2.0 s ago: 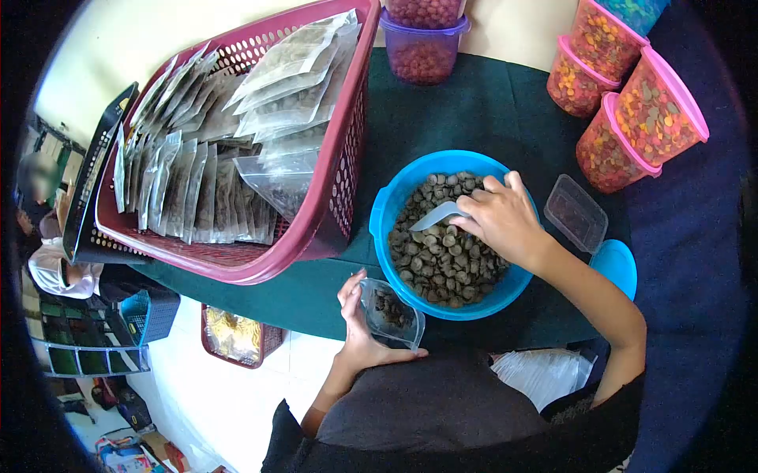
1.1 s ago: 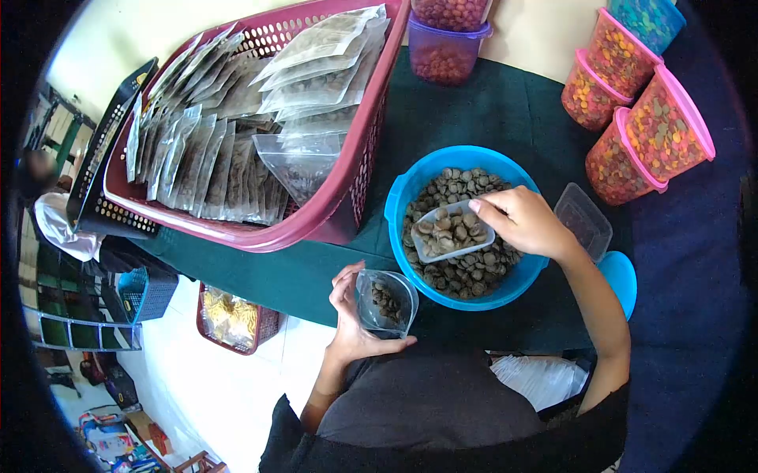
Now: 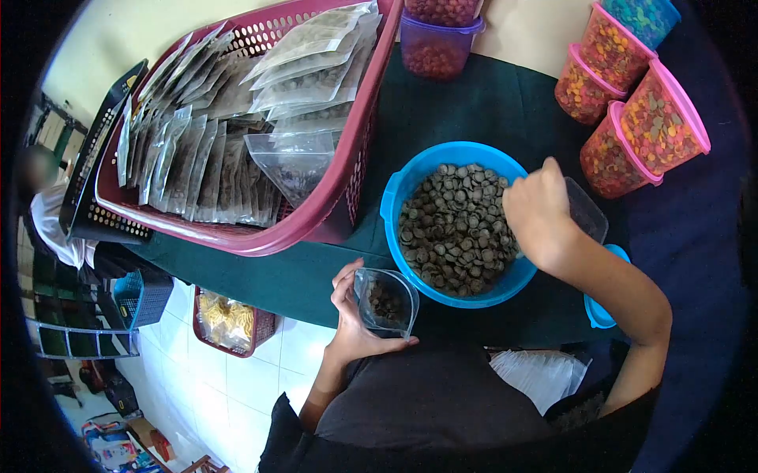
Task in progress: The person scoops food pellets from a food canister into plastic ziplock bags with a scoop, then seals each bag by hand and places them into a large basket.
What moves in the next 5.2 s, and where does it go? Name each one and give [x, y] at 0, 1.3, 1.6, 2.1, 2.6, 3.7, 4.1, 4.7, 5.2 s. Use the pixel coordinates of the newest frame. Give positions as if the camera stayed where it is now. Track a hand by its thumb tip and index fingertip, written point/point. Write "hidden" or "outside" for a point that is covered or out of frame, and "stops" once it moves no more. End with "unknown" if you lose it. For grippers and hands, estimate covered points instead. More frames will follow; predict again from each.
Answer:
translucent plastic scoop: hidden [466, 235] [465, 230] [431, 269] hidden [473, 206] stops
clear ziplock bag of pellets: [386, 302] hidden [387, 302] [386, 306] [370, 300] [390, 305] [388, 299] [337, 297] [277, 303]
right hand: [524, 207]/[527, 214] [482, 214]/[498, 228] [482, 209]/[499, 223] [447, 243]/[472, 247] [418, 295]/[425, 294] [427, 348]/[431, 295] [378, 327]/[402, 281] [349, 315]/[363, 282] [319, 329]/[323, 313]

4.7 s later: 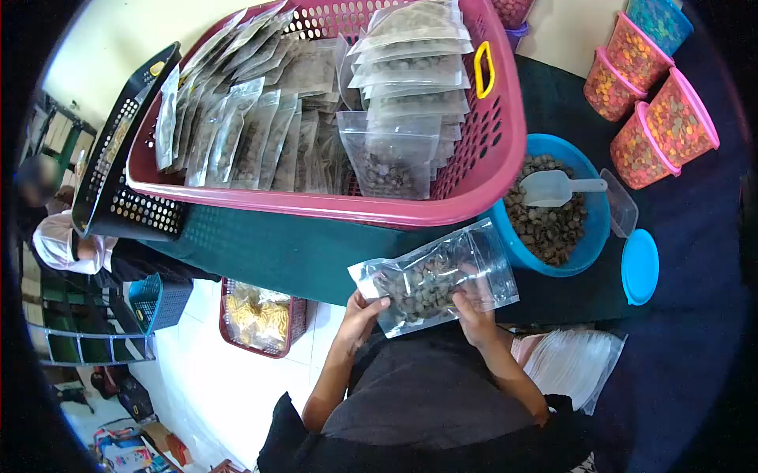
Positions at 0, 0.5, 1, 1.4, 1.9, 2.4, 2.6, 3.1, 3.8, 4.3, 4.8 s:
clear ziplock bag of pellets: [432, 280] [360, 293] [355, 287] [366, 298] [363, 312] [358, 331] [366, 337] [372, 331] [376, 329] [373, 322] [367, 317]
left hand: [388, 299]/[382, 280] [323, 299]/[327, 284] [324, 289]/[329, 279] [335, 299]/[340, 290] [329, 318]/[337, 306] [320, 345]/[321, 324] [326, 354]/[323, 330] [334, 351]/[327, 322] [334, 344]/[329, 314] [331, 338]/[328, 311] [327, 335]/[322, 308]
right hand: [452, 296]/[460, 263] [414, 315]/[412, 299] [399, 316]/[401, 306] [421, 271]/[417, 268] [407, 272]/[404, 274] [406, 281]/[405, 282] [416, 288]/[415, 286] [423, 282]/[426, 284] [433, 292]/[430, 287] [433, 298]/[428, 288] [429, 305]/[426, 302]

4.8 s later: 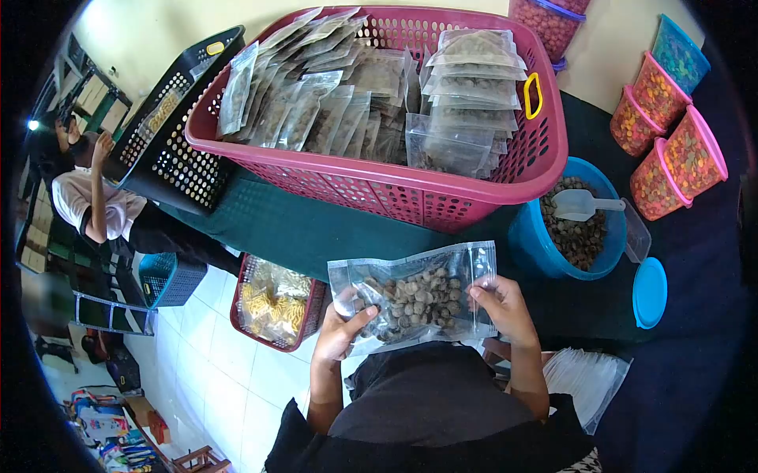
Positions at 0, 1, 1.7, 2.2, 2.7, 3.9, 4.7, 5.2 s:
clear ziplock bag of pellets: [415, 298] [427, 299] [433, 289] [457, 275] [558, 289] [459, 311] [449, 315] [452, 310]
left hand: [374, 311]/[371, 286] [381, 307]/[377, 285] [388, 293]/[388, 273] [407, 301]/[401, 279] [347, 273]/[394, 277] [449, 320]/[451, 303] [439, 298]/[441, 285] [433, 254]/[437, 260]
right hand: [472, 292]/[468, 290] [479, 302]/[475, 302] [483, 322]/[484, 302] [510, 294]/[509, 278] [557, 325]/[559, 286] [466, 317]/[465, 298] [462, 307]/[462, 288] [484, 276]/[473, 272]

